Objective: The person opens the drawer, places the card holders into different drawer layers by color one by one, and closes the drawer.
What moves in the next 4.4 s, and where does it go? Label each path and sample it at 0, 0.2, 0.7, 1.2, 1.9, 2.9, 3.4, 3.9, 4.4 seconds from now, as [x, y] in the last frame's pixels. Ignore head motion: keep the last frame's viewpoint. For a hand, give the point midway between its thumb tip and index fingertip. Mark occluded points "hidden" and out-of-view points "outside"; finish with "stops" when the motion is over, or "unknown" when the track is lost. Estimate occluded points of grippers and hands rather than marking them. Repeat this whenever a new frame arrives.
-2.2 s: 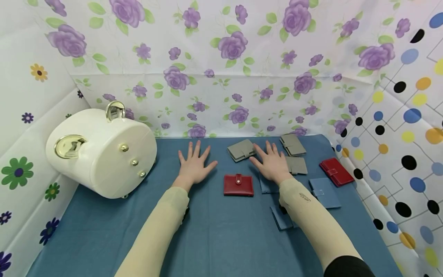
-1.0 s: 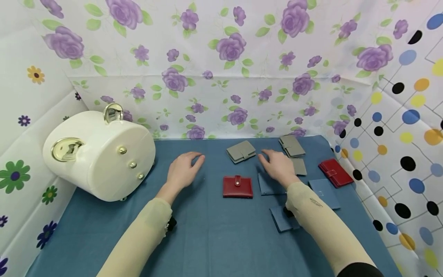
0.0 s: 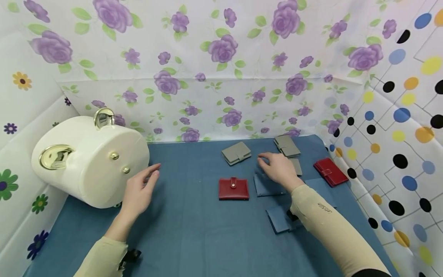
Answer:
cream drawer organizer with gold ears: [91, 161] [91, 161] [91, 161] [91, 161] [91, 161] [91, 161] [92, 161] [92, 160] [106, 156]
cream top drawer with gold knob: [112, 156] [112, 156] [112, 156] [112, 156] [112, 156] [113, 156] [113, 156] [113, 156] [124, 154]
left hand: [158, 167] [144, 172] [85, 187] [40, 196] [50, 182] [65, 168] [68, 167] [69, 166] [80, 161]
right hand: [254, 157] [256, 158] [258, 159] [259, 158] [258, 159] [253, 161] [249, 160] [243, 160] [241, 160]

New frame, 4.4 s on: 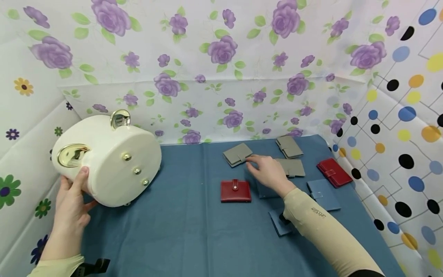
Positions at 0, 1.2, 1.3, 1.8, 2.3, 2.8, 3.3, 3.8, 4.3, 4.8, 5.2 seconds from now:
cream drawer organizer with gold ears: [107, 159] [137, 151] [138, 150] [155, 146] [175, 143] [178, 142] [178, 141] [179, 139] [183, 138] stops
cream top drawer with gold knob: [125, 157] [149, 152] [149, 151] [159, 151] [176, 152] [178, 151] [178, 151] [178, 148] [184, 147] stops
left hand: [82, 164] [109, 150] [108, 149] [121, 145] [143, 140] [148, 138] [148, 137] [150, 133] [158, 133] stops
right hand: [243, 161] [237, 163] [237, 164] [231, 162] [226, 156] [219, 154] [217, 150] [209, 140] stops

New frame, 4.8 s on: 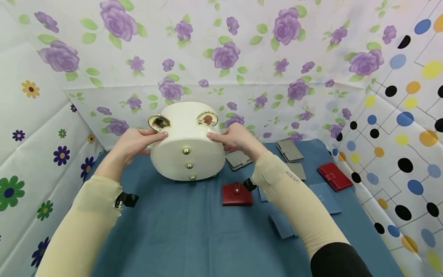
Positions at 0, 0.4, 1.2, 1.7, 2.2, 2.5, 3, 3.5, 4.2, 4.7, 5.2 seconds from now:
right hand: [211, 141] [211, 141] [225, 145] [195, 154] [184, 150] [186, 148] [187, 147] [185, 147] [186, 146] [186, 148] [186, 152]

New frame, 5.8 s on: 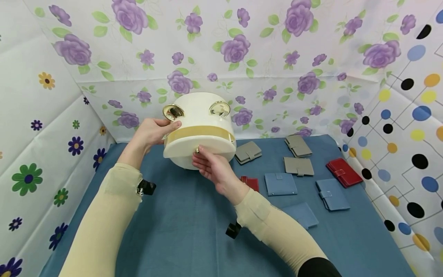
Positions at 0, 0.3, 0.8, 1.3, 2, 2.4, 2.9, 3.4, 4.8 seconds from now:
right hand: [195, 151] [194, 152] [194, 155] [194, 158] [194, 159] [194, 160] [194, 161] [194, 171] [227, 181]

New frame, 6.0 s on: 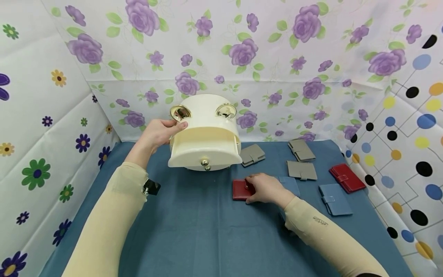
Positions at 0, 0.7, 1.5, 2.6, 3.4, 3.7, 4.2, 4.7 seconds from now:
red card holder with snap strap: [244, 189] [241, 191] [241, 191] [242, 190] [243, 190] [244, 189] [243, 184] [244, 178]
right hand: [242, 190] [243, 194] [243, 194] [243, 193] [243, 190] [243, 189] [242, 182] [243, 176]

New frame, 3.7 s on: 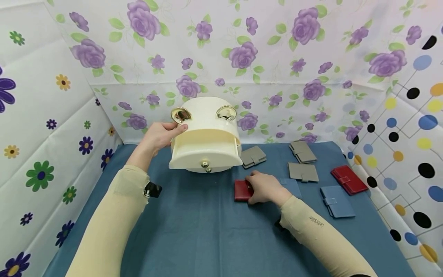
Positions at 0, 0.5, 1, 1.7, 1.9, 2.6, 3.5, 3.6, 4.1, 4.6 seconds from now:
red card holder with snap strap: [244, 191] [244, 185] [245, 180] [251, 170] [254, 167] [260, 148] [245, 134] [243, 133] [232, 132] [213, 133]
right hand: [244, 190] [242, 183] [244, 178] [250, 169] [252, 166] [258, 148] [243, 136] [241, 136] [229, 134] [211, 134]

